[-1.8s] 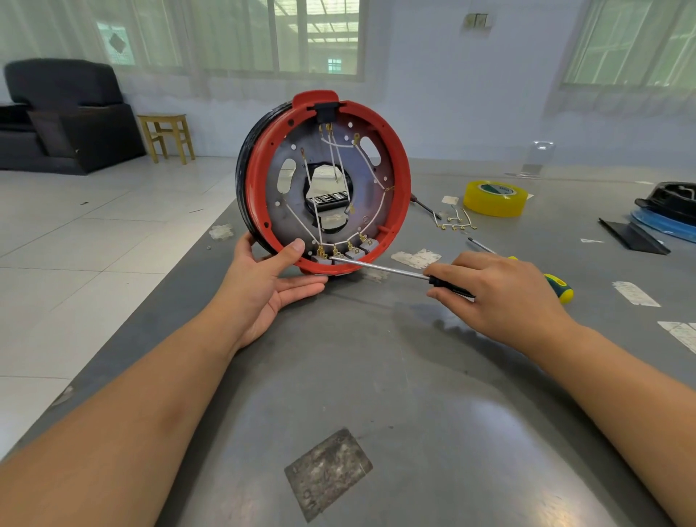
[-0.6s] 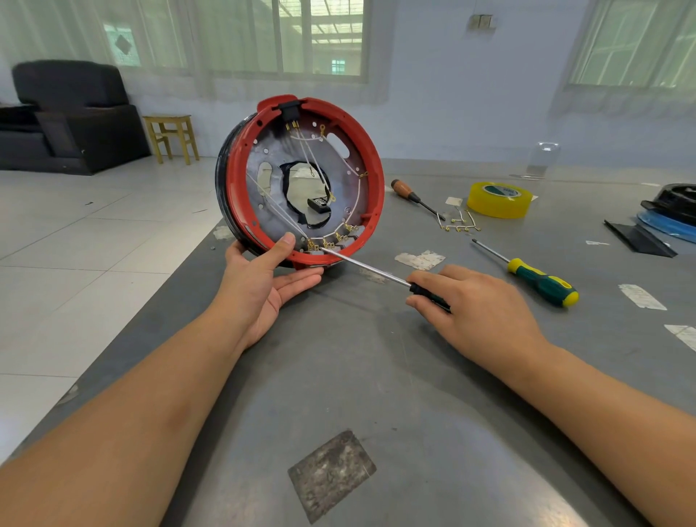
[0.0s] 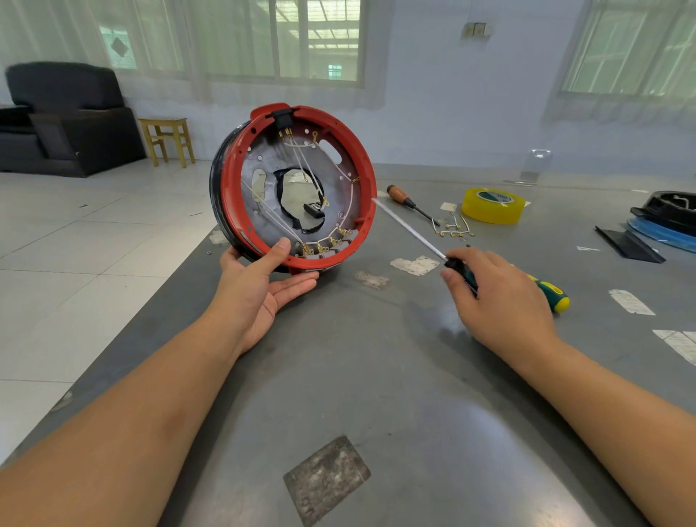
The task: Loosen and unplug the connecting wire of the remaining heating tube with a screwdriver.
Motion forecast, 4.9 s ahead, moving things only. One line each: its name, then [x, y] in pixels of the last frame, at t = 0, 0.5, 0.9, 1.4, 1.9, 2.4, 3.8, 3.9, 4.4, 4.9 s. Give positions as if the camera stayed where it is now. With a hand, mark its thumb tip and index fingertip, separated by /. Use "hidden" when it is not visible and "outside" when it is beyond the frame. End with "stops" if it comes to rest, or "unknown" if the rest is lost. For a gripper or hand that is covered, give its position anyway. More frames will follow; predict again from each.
round red and black appliance housing: [294, 187] [303, 189] [316, 193] [327, 191] [324, 191] [302, 191] [295, 188] [297, 188] [341, 196] [354, 198]
teal and black screwdriver: [451, 262] [472, 278] stops
short white connecting wire: [277, 217] [281, 218] [290, 215] [307, 220] [311, 202] [431, 190] hidden hidden hidden hidden
left hand: [291, 245]/[263, 239] [296, 248]/[265, 239] [302, 247]/[270, 236] [309, 249]/[280, 234] [308, 248]/[276, 233] [296, 241]/[264, 236] [291, 238]/[265, 233] [292, 240]/[265, 233] [302, 248]/[294, 233] [295, 231]/[285, 237]
right hand: [448, 269]/[449, 256] [475, 282]/[478, 283] [378, 287]/[385, 274] [322, 247]/[326, 248] [333, 241]/[334, 245] [432, 232]/[427, 239] [390, 207]/[394, 201] [378, 221]/[383, 209] [389, 248]/[386, 239] [395, 258]/[397, 245]

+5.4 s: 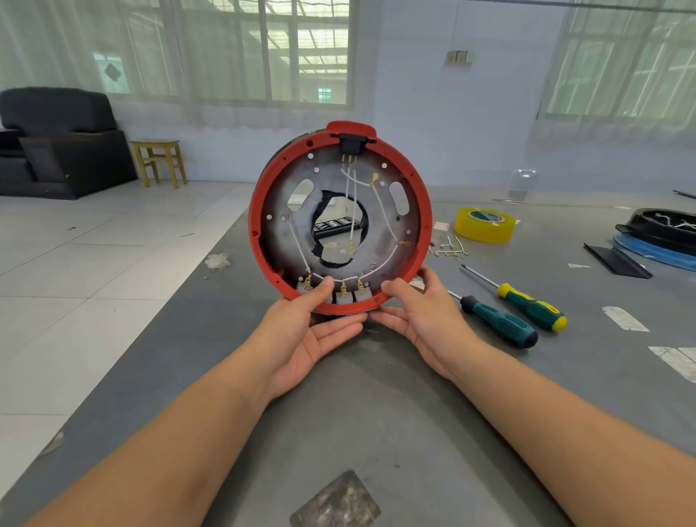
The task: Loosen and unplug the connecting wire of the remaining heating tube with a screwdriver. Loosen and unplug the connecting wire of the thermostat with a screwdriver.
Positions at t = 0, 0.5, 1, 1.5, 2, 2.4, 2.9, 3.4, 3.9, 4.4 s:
round red and black appliance housing: [340, 219] [340, 222] [318, 218] [325, 220] [304, 219] [297, 219] [297, 219] [311, 222] stops
teal and black screwdriver: [471, 305] [471, 305] [471, 305] [476, 306] [438, 303] [436, 290] [437, 246] [444, 220] [426, 230] [414, 237]
left hand: [337, 285]/[344, 288] [341, 300]/[337, 287] [333, 297]/[315, 280] [335, 298]/[313, 279] [319, 288]/[286, 274] [313, 285]/[282, 273] [314, 285]/[279, 273] [318, 290]/[284, 274] [317, 292]/[289, 271] [312, 289]/[280, 274]
right hand: [381, 285]/[390, 263] [379, 284]/[377, 272] [386, 300]/[384, 272] [476, 315]/[485, 312] [441, 311]/[437, 290] [451, 288]/[470, 270] [470, 198]/[483, 177] [472, 189]/[504, 155] [446, 200]/[477, 168] [429, 212]/[461, 179]

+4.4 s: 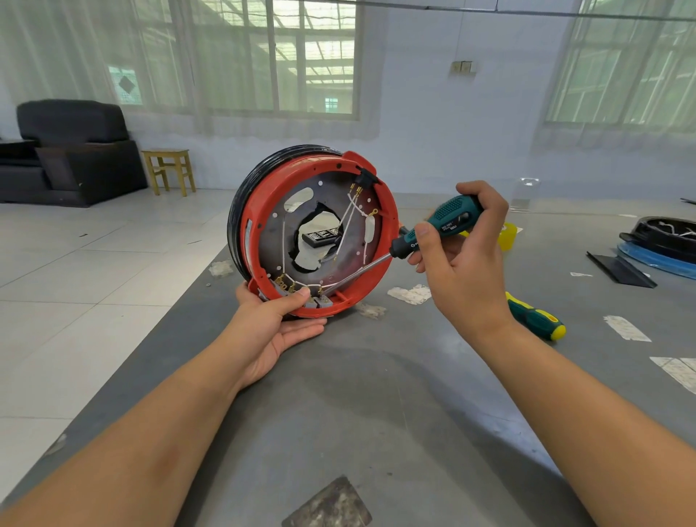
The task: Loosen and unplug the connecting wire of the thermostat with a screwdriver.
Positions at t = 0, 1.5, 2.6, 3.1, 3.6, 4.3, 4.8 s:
round red and black appliance housing: [313, 231] [307, 230] [313, 231] [302, 227] [298, 226] [320, 229] [319, 228]
teal and black screwdriver: [402, 247] [411, 307] [427, 322] [418, 330] [418, 326] [430, 322] [431, 327]
left hand: [311, 296]/[280, 281] [312, 303]/[278, 281] [312, 310]/[287, 280] [309, 307]/[290, 284] [306, 305]/[296, 289] [312, 313]/[299, 283] [312, 312]/[298, 281]
right hand: [423, 222]/[454, 190] [448, 330]/[465, 298] [460, 340]/[437, 311] [448, 354]/[420, 318] [452, 347]/[423, 315] [467, 344]/[435, 315] [463, 346]/[435, 315]

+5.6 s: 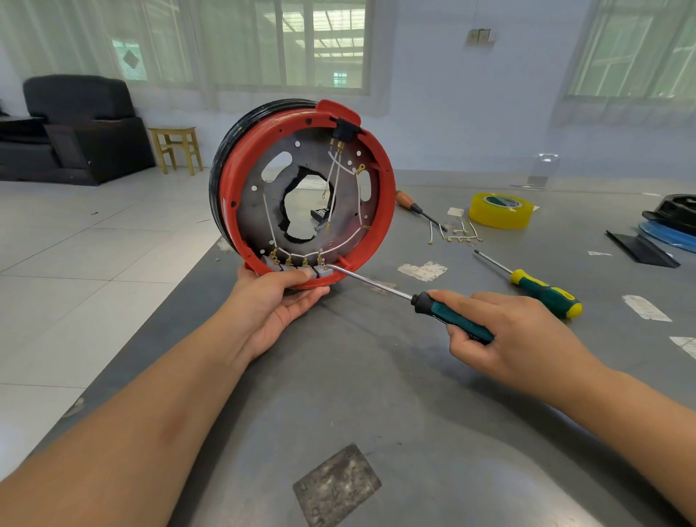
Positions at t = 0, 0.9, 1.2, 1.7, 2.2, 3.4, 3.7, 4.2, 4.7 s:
round red and black appliance housing: [302, 193] [317, 195] [323, 196] [326, 199] [333, 201] [323, 198] [322, 198] [335, 200] [337, 202]
teal and black screwdriver: [423, 303] [439, 297] [441, 298] [440, 298] [443, 297] [433, 296] [442, 298] stops
right hand: [451, 331]/[427, 295] [466, 320]/[442, 293] [469, 316]/[448, 293] [473, 319]/[447, 293] [478, 317]/[450, 291] [471, 319]/[442, 289] [482, 320]/[449, 291] [482, 317]/[448, 292] [480, 313]/[456, 295]

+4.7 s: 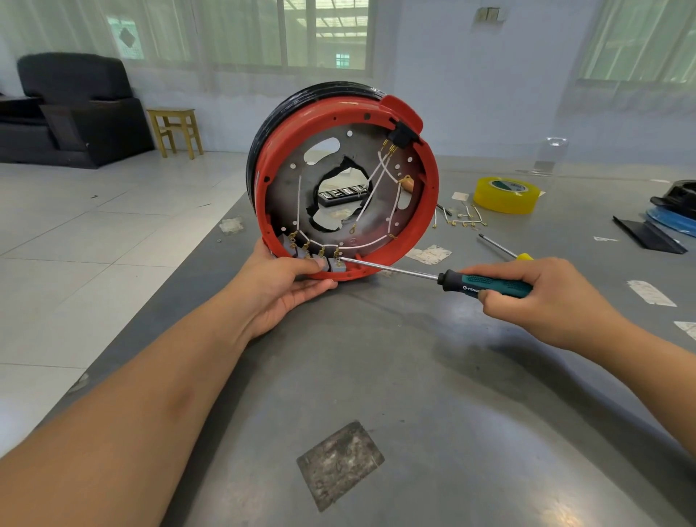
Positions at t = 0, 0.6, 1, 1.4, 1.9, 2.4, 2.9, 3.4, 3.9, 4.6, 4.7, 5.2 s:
round red and black appliance housing: [341, 181] [340, 179] [331, 176] [325, 174] [323, 174] [320, 174] [331, 174] [332, 175] [347, 180] [353, 185] stops
teal and black screwdriver: [450, 280] [453, 280] [449, 277] [447, 275] [450, 271] [453, 275] [453, 273] [457, 273] [457, 282] [465, 287] stops
left hand: [326, 269]/[309, 239] [324, 268]/[307, 241] [323, 265]/[310, 244] [319, 263]/[310, 246] [318, 263]/[309, 248] [317, 262]/[310, 247] [320, 265]/[318, 251] [319, 266]/[318, 251] [326, 268]/[322, 251] [327, 270]/[321, 246] stops
right hand: [485, 294]/[462, 275] [490, 304]/[462, 269] [497, 293]/[465, 264] [493, 291]/[463, 263] [493, 279]/[464, 258] [490, 294]/[462, 265] [494, 295]/[461, 268] [496, 292]/[466, 264] [489, 302]/[469, 282] [471, 296]/[450, 279] [473, 295]/[451, 277] [476, 294]/[450, 274]

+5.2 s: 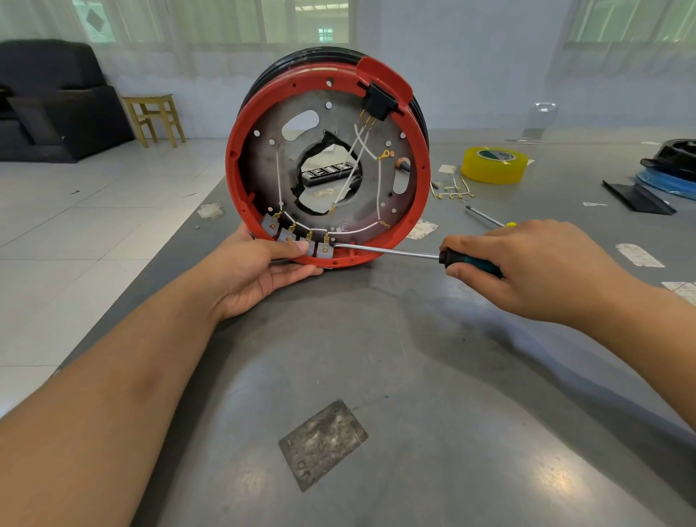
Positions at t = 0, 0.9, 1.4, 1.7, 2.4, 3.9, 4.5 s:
round red and black appliance housing: [328, 159] [319, 155] [316, 153] [316, 152] [311, 151] [305, 147] [292, 143]
teal and black screwdriver: [449, 258] [441, 263] [438, 264] [438, 264] [440, 260] [430, 266] [423, 264]
right hand: [458, 265]/[433, 247] [446, 270]/[428, 253] [443, 271]/[424, 253] [443, 274]/[423, 250] [444, 270]/[434, 252] [431, 277]/[427, 260] [424, 275]/[420, 259]

